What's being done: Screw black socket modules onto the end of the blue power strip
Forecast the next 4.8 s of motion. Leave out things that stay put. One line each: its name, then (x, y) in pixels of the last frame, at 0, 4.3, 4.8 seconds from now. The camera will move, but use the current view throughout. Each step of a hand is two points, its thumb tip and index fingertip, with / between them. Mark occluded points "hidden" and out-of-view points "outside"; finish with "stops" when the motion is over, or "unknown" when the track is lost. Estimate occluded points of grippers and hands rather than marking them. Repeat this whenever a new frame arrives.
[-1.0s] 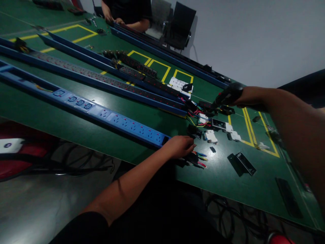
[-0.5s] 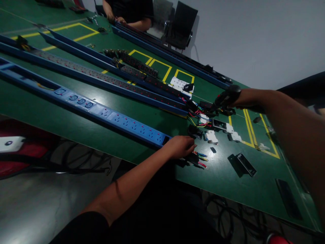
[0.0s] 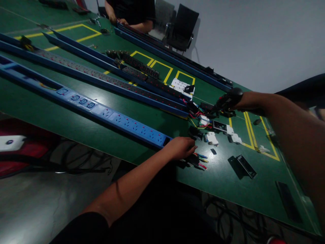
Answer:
black cordless drill: (229, 100) hidden (240, 107)

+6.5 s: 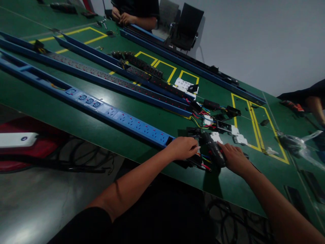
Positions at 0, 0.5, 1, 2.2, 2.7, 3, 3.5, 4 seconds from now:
black cordless drill: (214, 150) (218, 142) stops
black socket module housing: (224, 126) (224, 126) (226, 117) hidden (229, 157) (238, 165) (234, 174) (233, 171)
left hand: (199, 147)/(194, 149) (199, 147)/(194, 149) (200, 146)/(195, 149) (201, 154)/(194, 153) (200, 172)/(194, 160) (204, 160)/(193, 160) (208, 165)/(206, 159) (211, 161)/(204, 160)
right hand: (224, 156)/(217, 142) (233, 123)/(230, 118) (230, 121)/(229, 112) unknown

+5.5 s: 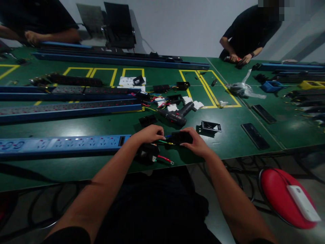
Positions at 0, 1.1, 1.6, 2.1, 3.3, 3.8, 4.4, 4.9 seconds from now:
black cordless drill: (177, 117) (177, 117) (177, 117) (177, 117) (177, 117) (176, 117) (187, 129) (216, 159)
black module with colored wires: (149, 152) (151, 152) (153, 157) (156, 157) (155, 144) stops
left hand: (165, 139)/(162, 137) (165, 138)/(161, 136) (164, 137)/(161, 135) (163, 137)/(160, 134) (158, 132)/(159, 130) (158, 134)/(159, 133) (142, 129)/(144, 127) (138, 135)/(143, 132)
right hand: (181, 144)/(181, 132) (181, 141)/(179, 130) (180, 89)/(179, 89) unknown

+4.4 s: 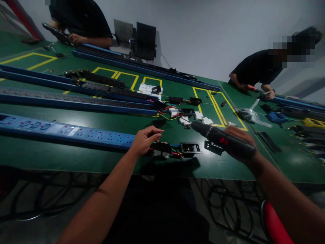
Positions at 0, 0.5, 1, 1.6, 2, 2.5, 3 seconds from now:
black cordless drill: (201, 143) (235, 175) (233, 177) (236, 181) (238, 174) (243, 155) (232, 148)
black module with colored wires: (161, 150) (161, 150) (161, 150) (161, 150) (161, 150) (168, 154) (173, 157)
left hand: (163, 135)/(164, 132) (162, 139)/(165, 138) (161, 142)/(163, 140) (163, 147)/(165, 146) (164, 141)/(169, 142) (178, 146)/(176, 139) (185, 152)/(183, 144)

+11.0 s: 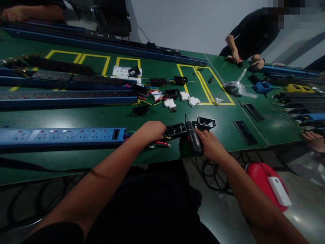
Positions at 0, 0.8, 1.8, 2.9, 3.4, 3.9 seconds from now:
black socket module housing: (176, 130) (173, 126) (173, 123) stops
right hand: (202, 144)/(195, 127) (177, 129)/(169, 121) (180, 126)/(170, 118) (180, 125)/(169, 117) (179, 125)/(169, 117) (180, 127)/(171, 120)

